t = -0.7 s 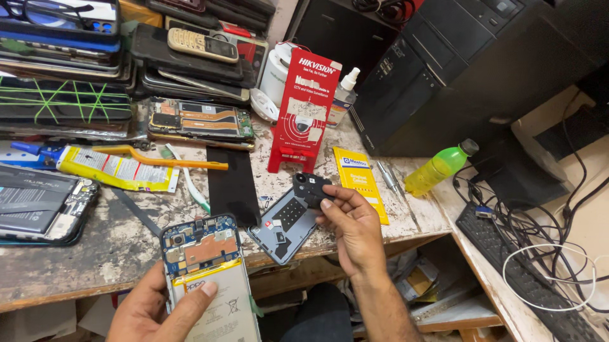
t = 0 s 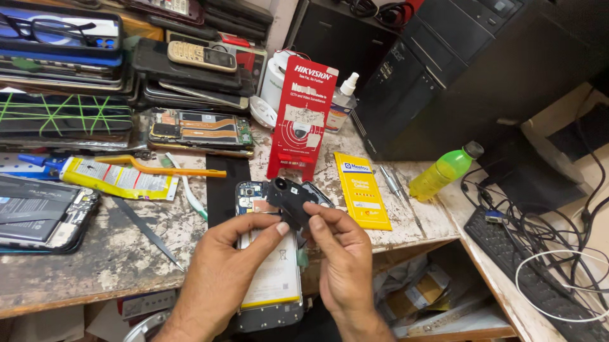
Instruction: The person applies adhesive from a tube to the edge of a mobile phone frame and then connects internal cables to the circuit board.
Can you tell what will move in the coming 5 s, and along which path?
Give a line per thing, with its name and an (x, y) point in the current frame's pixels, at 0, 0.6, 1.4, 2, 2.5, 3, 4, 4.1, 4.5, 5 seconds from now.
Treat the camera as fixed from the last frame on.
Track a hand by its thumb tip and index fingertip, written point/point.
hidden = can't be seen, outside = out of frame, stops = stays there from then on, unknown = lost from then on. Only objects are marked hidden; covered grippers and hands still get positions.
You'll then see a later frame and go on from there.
opened smartphone with exposed battery: (269, 261) (277, 264) (260, 306) (261, 310) (257, 311) (260, 317) (254, 327) (254, 328) (259, 331) (258, 335)
black motherboard cover with camera lens: (290, 201) (308, 198) (265, 242) (264, 248) (259, 250) (259, 256) (259, 265) (258, 266) (263, 273) (262, 280)
left hand: (281, 232)/(284, 229) (290, 238)/(286, 232) (230, 240)/(244, 214) (236, 247)/(247, 224) (232, 251)/(240, 228) (233, 261)/(237, 237) (236, 264)/(241, 255) (236, 265)/(242, 256) (241, 272)/(244, 264) (243, 277)/(243, 268)
right hand: (316, 222)/(311, 208) (325, 218)/(325, 204) (295, 258)/(286, 246) (287, 259)/(279, 248) (301, 263)/(289, 246) (294, 243)/(291, 217) (281, 248)/(273, 238) (280, 249)/(273, 240) (268, 249)/(257, 240) (253, 251)/(249, 250)

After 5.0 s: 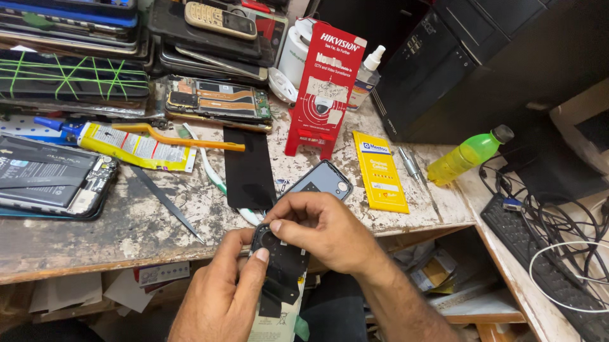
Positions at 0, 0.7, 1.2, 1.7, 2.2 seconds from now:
opened smartphone with exposed battery: (277, 310) (275, 309) (274, 313) (264, 314) (261, 314)
black motherboard cover with camera lens: (281, 256) (277, 256) (276, 262) (267, 258) (264, 256)
left hand: (262, 253)/(260, 243) (255, 254)/(256, 244) (256, 263)/(253, 242) (244, 258)/(244, 245) (243, 257)/(254, 228)
right hand: (274, 228)/(269, 226) (285, 231)/(277, 226) (278, 238)/(276, 237) (290, 228)/(280, 224) (288, 232)/(281, 210)

